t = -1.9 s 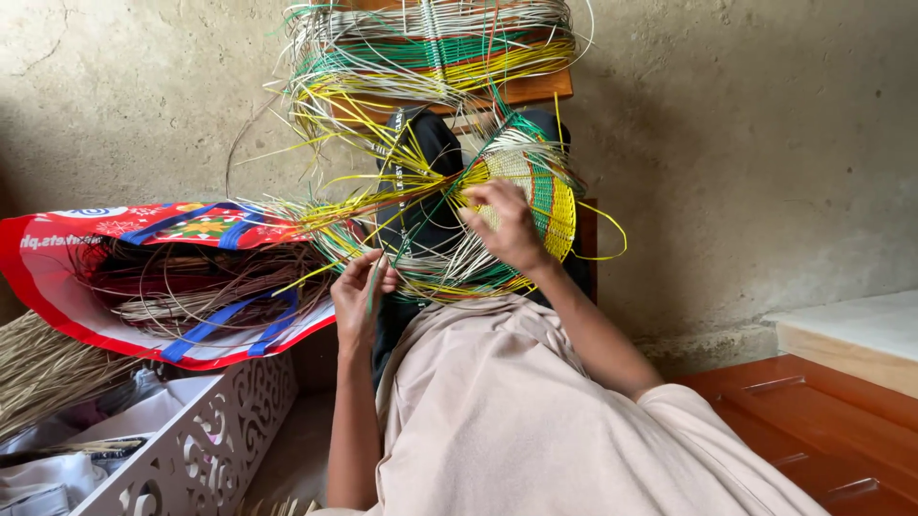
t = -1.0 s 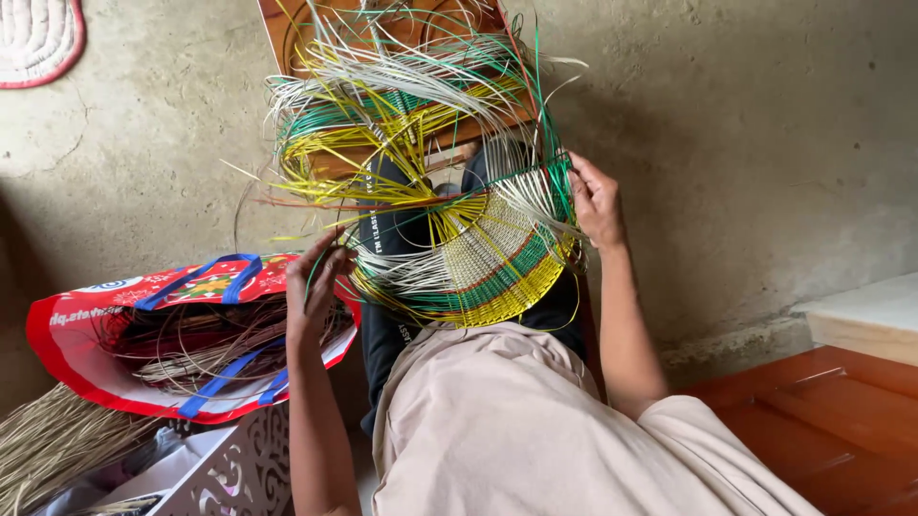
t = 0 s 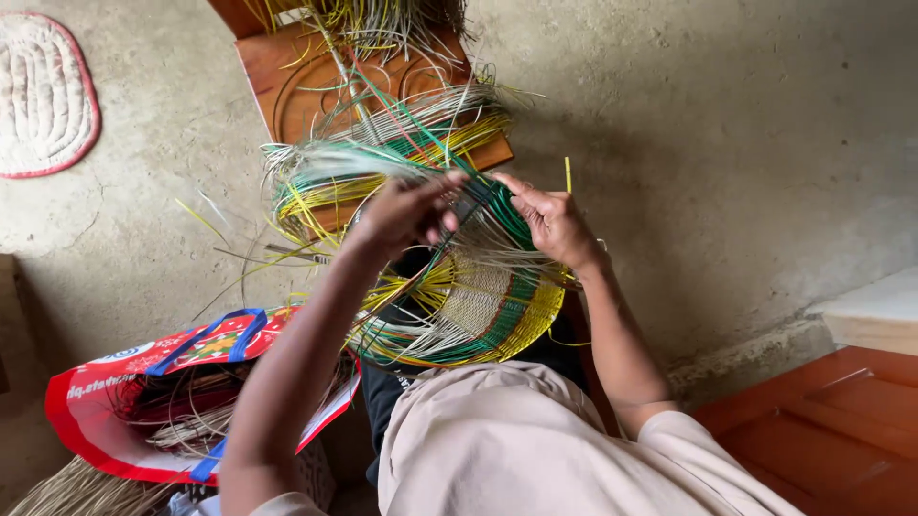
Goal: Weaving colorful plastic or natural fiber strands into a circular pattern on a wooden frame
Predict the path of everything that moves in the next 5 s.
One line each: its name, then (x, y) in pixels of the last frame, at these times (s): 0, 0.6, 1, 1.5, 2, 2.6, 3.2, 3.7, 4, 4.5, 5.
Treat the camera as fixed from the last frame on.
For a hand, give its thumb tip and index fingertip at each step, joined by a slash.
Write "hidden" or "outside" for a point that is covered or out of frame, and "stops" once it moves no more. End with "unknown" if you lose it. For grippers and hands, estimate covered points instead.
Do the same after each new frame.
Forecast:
left hand: (451, 176)/(464, 189) (353, 182)/(358, 176) (443, 245)/(449, 236) (453, 244)/(453, 236) (450, 237)/(449, 234) (444, 233)/(444, 239) (453, 235)/(448, 231) (457, 233)/(452, 235) (451, 226)/(448, 232) (457, 221)/(453, 222) (463, 211)/(459, 220)
right hand: (518, 208)/(498, 176) (525, 199)/(508, 175) (516, 226)/(500, 165) (542, 113)/(495, 138) (449, 228)/(459, 214) (444, 224)/(455, 220) (428, 212)/(437, 207) (438, 218)/(453, 214) (447, 231)/(457, 232) (454, 219)/(456, 219) (444, 208)/(454, 208)

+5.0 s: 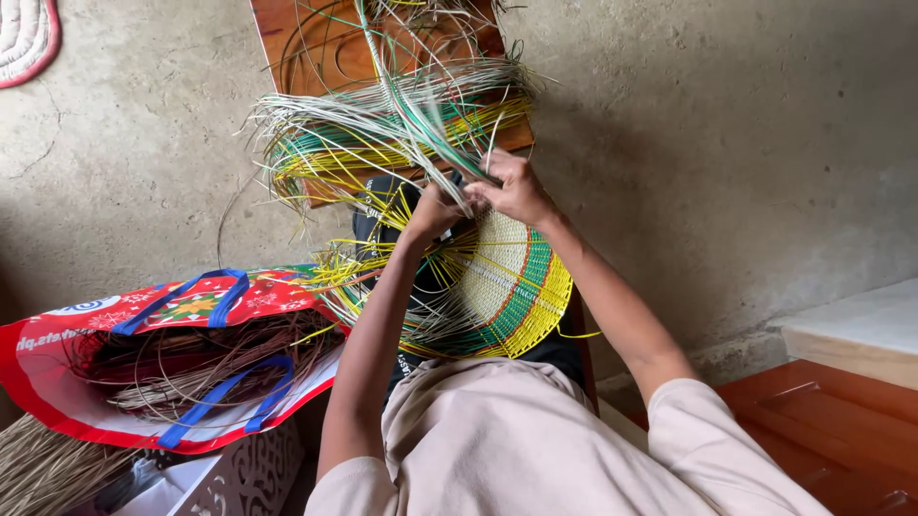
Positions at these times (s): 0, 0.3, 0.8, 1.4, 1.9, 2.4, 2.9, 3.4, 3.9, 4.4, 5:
left hand: (478, 194)/(471, 202) (473, 197)/(469, 190) (478, 204)/(470, 202) (478, 198)/(472, 195) (484, 198)/(475, 191) (480, 200)/(472, 189) (478, 195)/(472, 194) (485, 199)/(471, 186) (483, 204)/(481, 198) (477, 191)/(469, 176) (489, 195)/(482, 191)
right hand: (465, 189)/(475, 190) (471, 215)/(487, 209) (460, 187)/(464, 176) (469, 190)/(481, 181) (463, 186)/(466, 186) (481, 191)/(486, 190) (473, 202)/(488, 197) (470, 179)/(478, 178) (482, 181)/(489, 179) (476, 204)/(489, 198) (464, 168)/(471, 167)

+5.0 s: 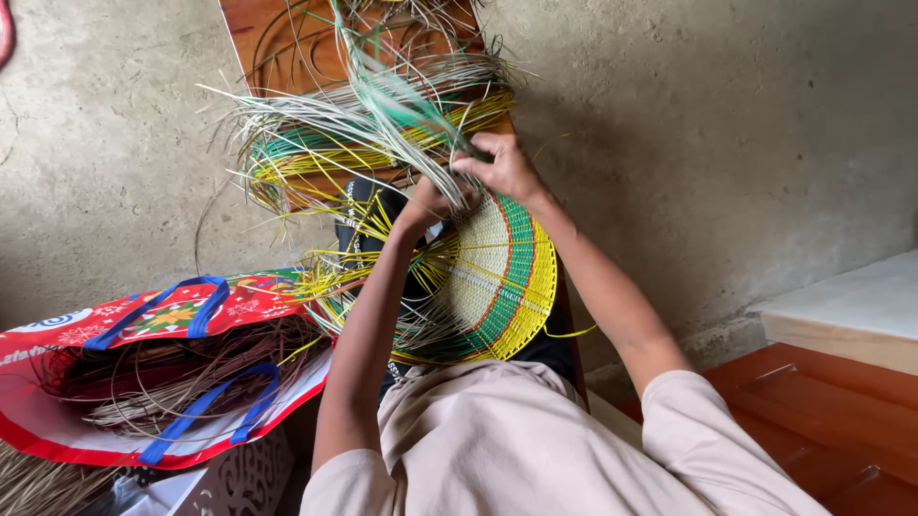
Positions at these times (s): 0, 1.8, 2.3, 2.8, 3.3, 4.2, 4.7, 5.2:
left hand: (478, 197)/(470, 193) (483, 196)/(474, 191) (483, 192)/(474, 188) (481, 188)/(473, 184) (481, 187)/(472, 182) (480, 182)/(469, 177) stops
right hand: (451, 170)/(458, 169) (470, 180)/(476, 178) (476, 184)/(490, 186) (476, 193)/(487, 191) (463, 171)/(471, 170) (480, 174)/(484, 169) (480, 182)/(485, 180) (473, 175)/(484, 169)

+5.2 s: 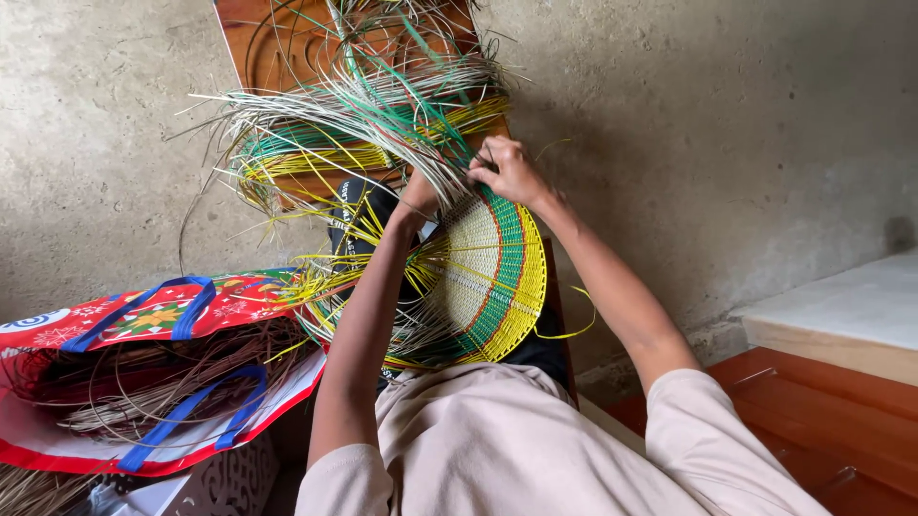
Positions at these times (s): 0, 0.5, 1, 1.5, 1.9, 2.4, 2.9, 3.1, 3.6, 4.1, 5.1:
left hand: (476, 176)/(463, 172) (479, 175)/(465, 171) (479, 174)/(464, 171) (474, 171)/(457, 169) (475, 170)/(456, 169) (474, 170)/(454, 169) (471, 168)/(450, 168) (471, 167)/(449, 168) (472, 167)/(449, 169) (477, 169)/(451, 171) (447, 168)/(440, 180)
right hand: (467, 176)/(479, 170) (474, 176)/(482, 172) (457, 150)/(462, 149) (473, 186)/(478, 179) (460, 164)/(465, 162) (476, 173)/(477, 172) (471, 171)/(471, 166) (472, 171)/(474, 173) (473, 168)/(472, 158) (465, 135)/(459, 141) (442, 170)/(450, 172)

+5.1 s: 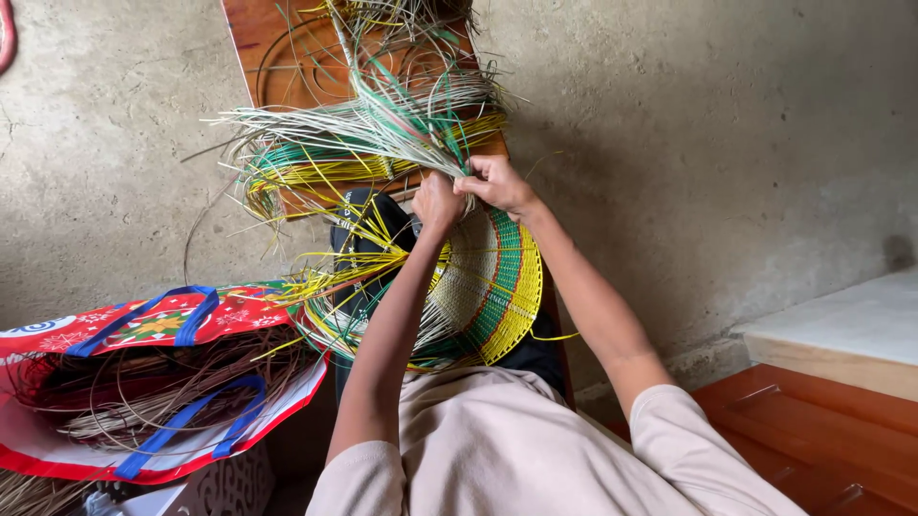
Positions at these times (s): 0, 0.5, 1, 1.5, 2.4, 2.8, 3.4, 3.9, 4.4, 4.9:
circular yellow, green and white woven piece with loose strands: (462, 282) (463, 282) (465, 292) (473, 293) (470, 285) (475, 283) (461, 284) (463, 284) (445, 285) (479, 291)
left hand: (456, 182)/(449, 194) (470, 190)/(455, 198) (488, 187)/(451, 200) (504, 133)/(499, 102) (328, 112)/(339, 121) (352, 89)/(283, 93) (451, 165)/(449, 160) (345, 117)/(331, 90) (335, 269)/(327, 263) (344, 271)/(344, 261)
right hand: (452, 185)/(460, 187) (484, 178)/(487, 177) (572, 114)/(567, 97) (518, 149)/(519, 160) (629, 226)/(608, 223) (594, 235)/(579, 235) (599, 267)/(589, 262) (593, 299)/(615, 288) (465, 251)/(481, 195) (582, 228)/(588, 182)

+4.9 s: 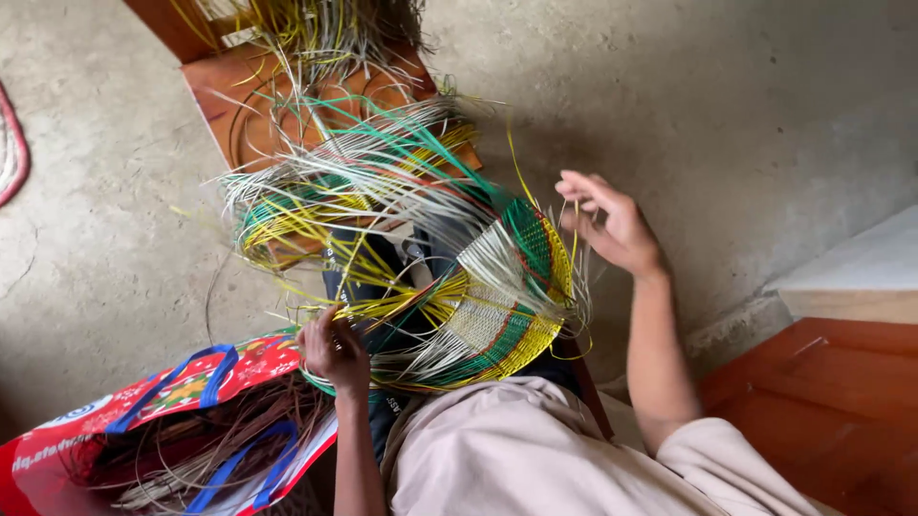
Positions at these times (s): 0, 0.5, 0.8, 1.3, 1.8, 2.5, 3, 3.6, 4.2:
circular yellow, green and white woven piece with loose strands: (476, 307) (480, 306) (480, 302) (483, 298) (486, 304) (488, 292) (476, 294) (487, 292) (491, 297)
left hand: (339, 314)/(338, 304) (373, 260)/(358, 248) (507, 198)/(499, 187) (498, 178)/(477, 180) (488, 185)/(488, 182) (514, 227)/(528, 185) (509, 234)/(517, 191) (519, 237)/(520, 195) (520, 198)/(512, 197)
right hand: (560, 226)/(557, 179) (522, 200)/(508, 189) (528, 204)/(510, 183) (528, 204)/(506, 190) (513, 180)/(508, 200) (533, 173)/(529, 195) (668, 117)/(659, 116) (509, 173)/(519, 200) (537, 179)/(540, 192)

